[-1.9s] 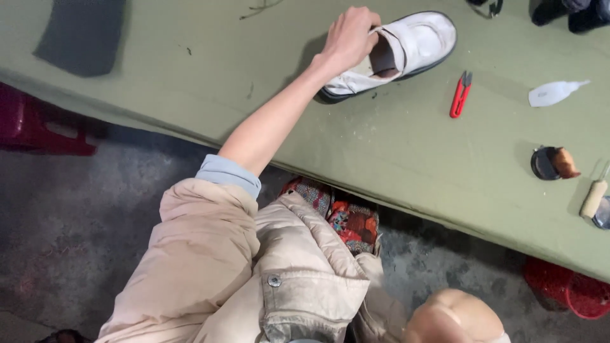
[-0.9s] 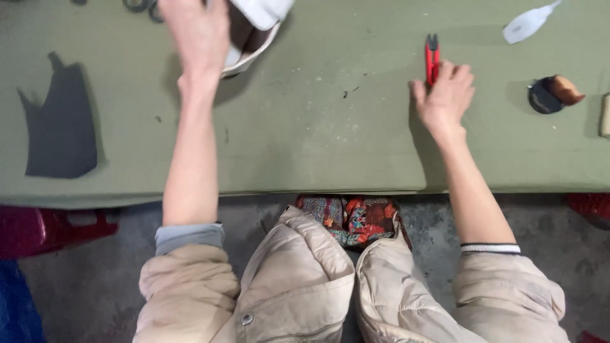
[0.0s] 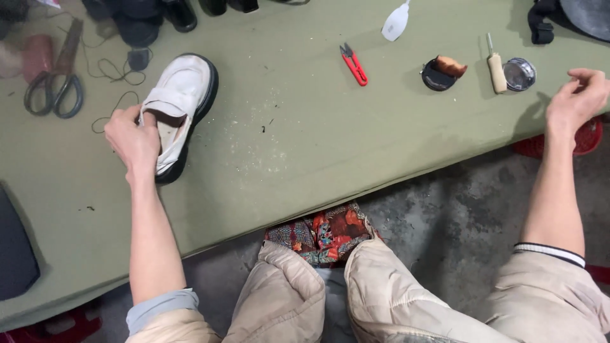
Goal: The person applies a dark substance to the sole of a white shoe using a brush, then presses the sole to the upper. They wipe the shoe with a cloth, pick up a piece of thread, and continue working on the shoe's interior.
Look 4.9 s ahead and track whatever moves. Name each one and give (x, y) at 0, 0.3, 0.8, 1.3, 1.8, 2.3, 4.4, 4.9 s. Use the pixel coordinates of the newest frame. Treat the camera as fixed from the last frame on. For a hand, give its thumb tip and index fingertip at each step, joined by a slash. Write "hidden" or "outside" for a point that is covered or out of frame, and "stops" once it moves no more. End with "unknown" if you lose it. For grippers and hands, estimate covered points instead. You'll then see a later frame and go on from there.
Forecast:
white loafer with black sole: (178, 110) (162, 109) outside (183, 120) (179, 124) stops
left hand: (144, 115)/(146, 108) (124, 120)/(127, 117) outside (134, 139)/(139, 129) (90, 196)/(48, 184) (44, 268)/(10, 273) (36, 267)/(7, 260) (38, 268)/(7, 261)
right hand: (581, 88)/(574, 75) (547, 69)/(536, 57) (403, 116)/(390, 116) (336, 144)/(324, 146) (335, 145)/(324, 147) (334, 145)/(323, 144) outside unknown

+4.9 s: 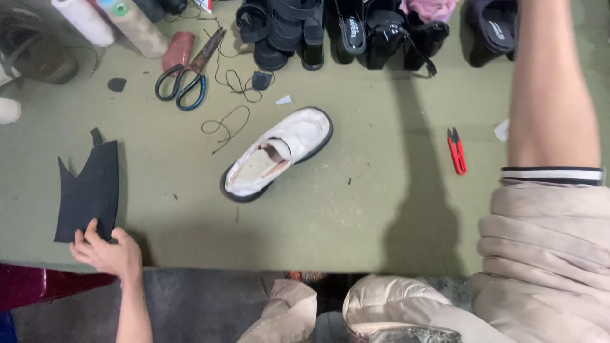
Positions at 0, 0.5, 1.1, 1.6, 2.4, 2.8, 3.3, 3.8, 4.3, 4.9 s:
white loafer with black sole: (277, 153) (277, 153) (277, 153) (288, 146) (191, 156) (194, 161) (185, 165) (176, 154) (177, 161) (186, 164)
mint green cloth: hidden hidden (421, 109) (397, 114) (335, 132) (294, 156) (389, 142) (389, 142) (389, 159) (290, 172)
left hand: (115, 237)/(95, 223) (117, 234)/(97, 223) (139, 238)/(98, 222) (271, 195)/(245, 153) (200, 208)/(160, 195) (200, 212)/(160, 198) (192, 214)/(155, 201) (182, 217)/(148, 202) (185, 218)/(149, 205) (192, 214)/(156, 203)

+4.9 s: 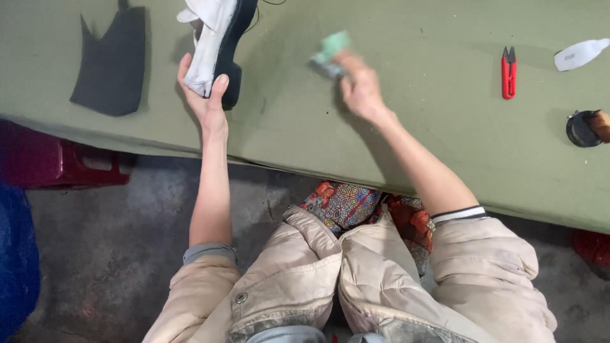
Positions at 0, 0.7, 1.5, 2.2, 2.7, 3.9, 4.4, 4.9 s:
white loafer with black sole: (219, 33) (220, 37) (221, 42) (217, 50) (210, 66) (210, 52) (204, 30) (200, 31)
mint green cloth: (332, 52) (333, 107) (389, 50) (301, 78) (331, 63) (451, 34) outside outside
left hand: (224, 77)/(188, 58) (228, 77)/(195, 58) (226, 77)/(192, 58) (224, 77)/(192, 60) (220, 77)/(191, 60) (212, 81)/(194, 61) (209, 84)/(193, 63) (205, 84)/(193, 64)
right hand: (352, 67)/(338, 51) (364, 127)/(349, 100) (400, 88)/(403, 56) (335, 87)/(316, 71) (337, 94)/(335, 67) (454, 62)/(459, 34) (403, 35)/(402, 2) (405, 23)/outside

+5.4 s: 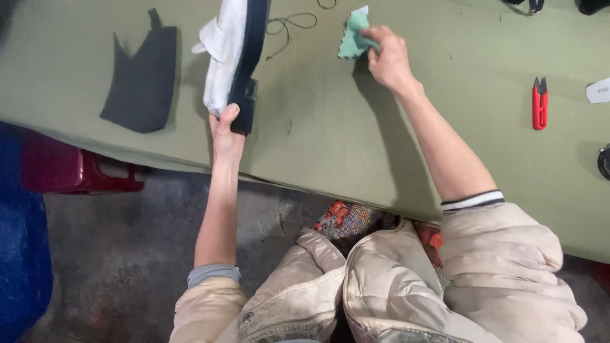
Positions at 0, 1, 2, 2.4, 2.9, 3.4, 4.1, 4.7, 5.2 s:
white loafer with black sole: (234, 52) (230, 57) (230, 52) (397, 56) (440, 71) (443, 71) (447, 79) (443, 77) (441, 84)
mint green cloth: (356, 36) (325, 119) (266, 216) (426, 147) (541, 120) (590, 124) (588, 128) stops
left hand: (236, 107)/(225, 82) (234, 110)/(223, 83) (233, 92)/(208, 65) (368, 103)/(344, 70) (410, 116)/(389, 68) (410, 117)/(384, 67) (414, 120)/(389, 73) (410, 119)/(385, 75) (413, 125)/(388, 82)
right hand: (375, 54)/(359, 34) (363, 114)/(326, 105) (299, 205)/(265, 209) (454, 164)/(432, 145) (559, 152)/(566, 121) (564, 142)/(590, 128) (558, 143)/(589, 131) (561, 144)/(588, 133) (564, 145)/(587, 135)

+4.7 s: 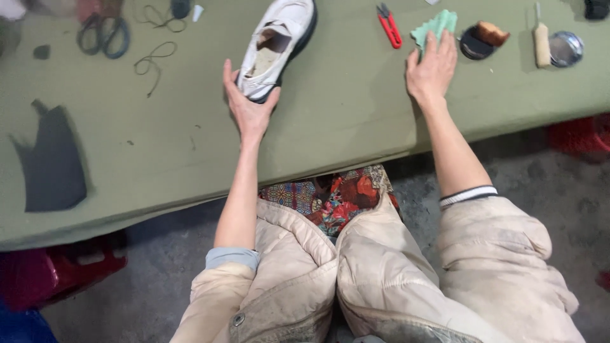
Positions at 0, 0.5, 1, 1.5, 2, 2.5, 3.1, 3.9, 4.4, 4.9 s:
white loafer with black sole: (275, 44) (275, 50) (287, 58) (289, 53) (290, 54) (286, 56) (297, 61) (301, 62) stops
mint green cloth: (434, 29) (434, 32) (430, 37) (431, 45) stops
left hand: (275, 90)/(226, 63) (277, 93)/(231, 68) (285, 100)/(253, 79) (285, 100)/(255, 76) (283, 99)/(253, 77) (277, 99)/(253, 80) (273, 96)/(236, 68) (256, 94)/(251, 77) (265, 93)/(244, 68) (265, 93)/(248, 68)
right hand: (416, 52)/(430, 33) (418, 52)/(430, 36) (420, 57)/(431, 34) (385, 46)/(393, 31) (372, 36)/(381, 14) (302, 74)/(292, 44) (319, 77)/(309, 53) (324, 83)/(296, 48) (320, 77)/(294, 46) (319, 79)/(295, 45)

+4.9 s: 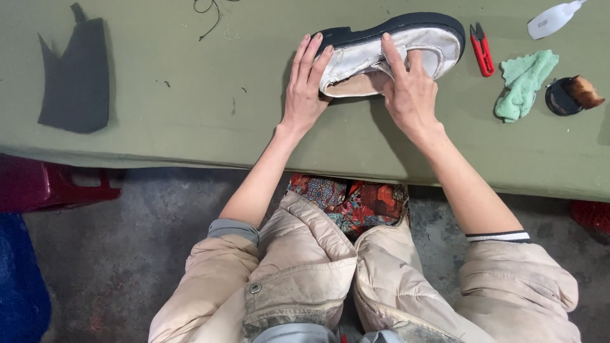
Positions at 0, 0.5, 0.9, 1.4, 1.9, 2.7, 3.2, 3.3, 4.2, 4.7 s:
white loafer with black sole: (389, 55) (385, 53) (387, 53) (382, 55) (381, 58) (373, 61) (369, 65) (367, 68) (368, 73) (367, 64)
left hand: (332, 78)/(330, 48) (359, 80)/(371, 40) (357, 53)/(366, 39) (361, 45)/(364, 39) (317, 75)/(327, 55) (310, 56)/(322, 40) (303, 73)/(312, 52) (303, 78)/(312, 59) (307, 79)/(311, 68) (307, 46)/(310, 48)
right hand: (397, 82)/(388, 38) (390, 84)/(390, 37) (373, 75)/(394, 31) (388, 41)/(393, 31) (394, 55)/(394, 39) (388, 51)/(387, 37) (388, 60)/(386, 46) (387, 64)/(386, 51) (384, 66)/(385, 62) (381, 41)/(378, 34)

